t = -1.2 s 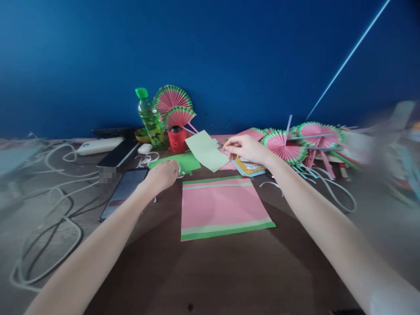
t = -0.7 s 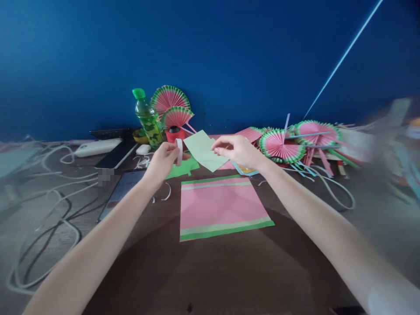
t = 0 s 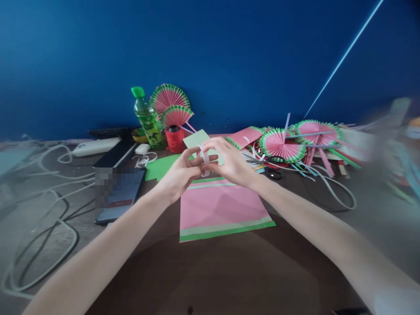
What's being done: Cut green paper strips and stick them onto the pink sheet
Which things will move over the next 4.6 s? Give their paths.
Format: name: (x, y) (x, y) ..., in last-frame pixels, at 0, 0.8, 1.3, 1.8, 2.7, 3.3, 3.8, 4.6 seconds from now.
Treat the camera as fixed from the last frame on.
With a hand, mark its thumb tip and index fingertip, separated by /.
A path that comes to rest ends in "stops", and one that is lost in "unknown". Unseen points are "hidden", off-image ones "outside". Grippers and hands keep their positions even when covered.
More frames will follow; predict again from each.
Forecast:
white tape roll: (205, 163) (203, 157) (201, 160) (197, 162) (193, 161) (190, 159) (191, 160) (198, 170)
black-handled scissors: (264, 169) (264, 169) (264, 169) (264, 165) (264, 160) (252, 145) (249, 157) (244, 167)
left hand: (204, 174)/(204, 150) (209, 167)/(203, 151) (206, 166)/(200, 157) (201, 166)/(203, 165) (198, 163)/(198, 162) (195, 162)/(194, 161) (195, 162)/(196, 160) (207, 172)/(205, 168)
right hand: (203, 165)/(203, 154) (208, 159)/(208, 163) (207, 160)/(205, 162) (223, 149)/(224, 143) (277, 160)/(265, 157) (255, 146)/(244, 141) (251, 165)/(235, 158) (251, 177)/(236, 174)

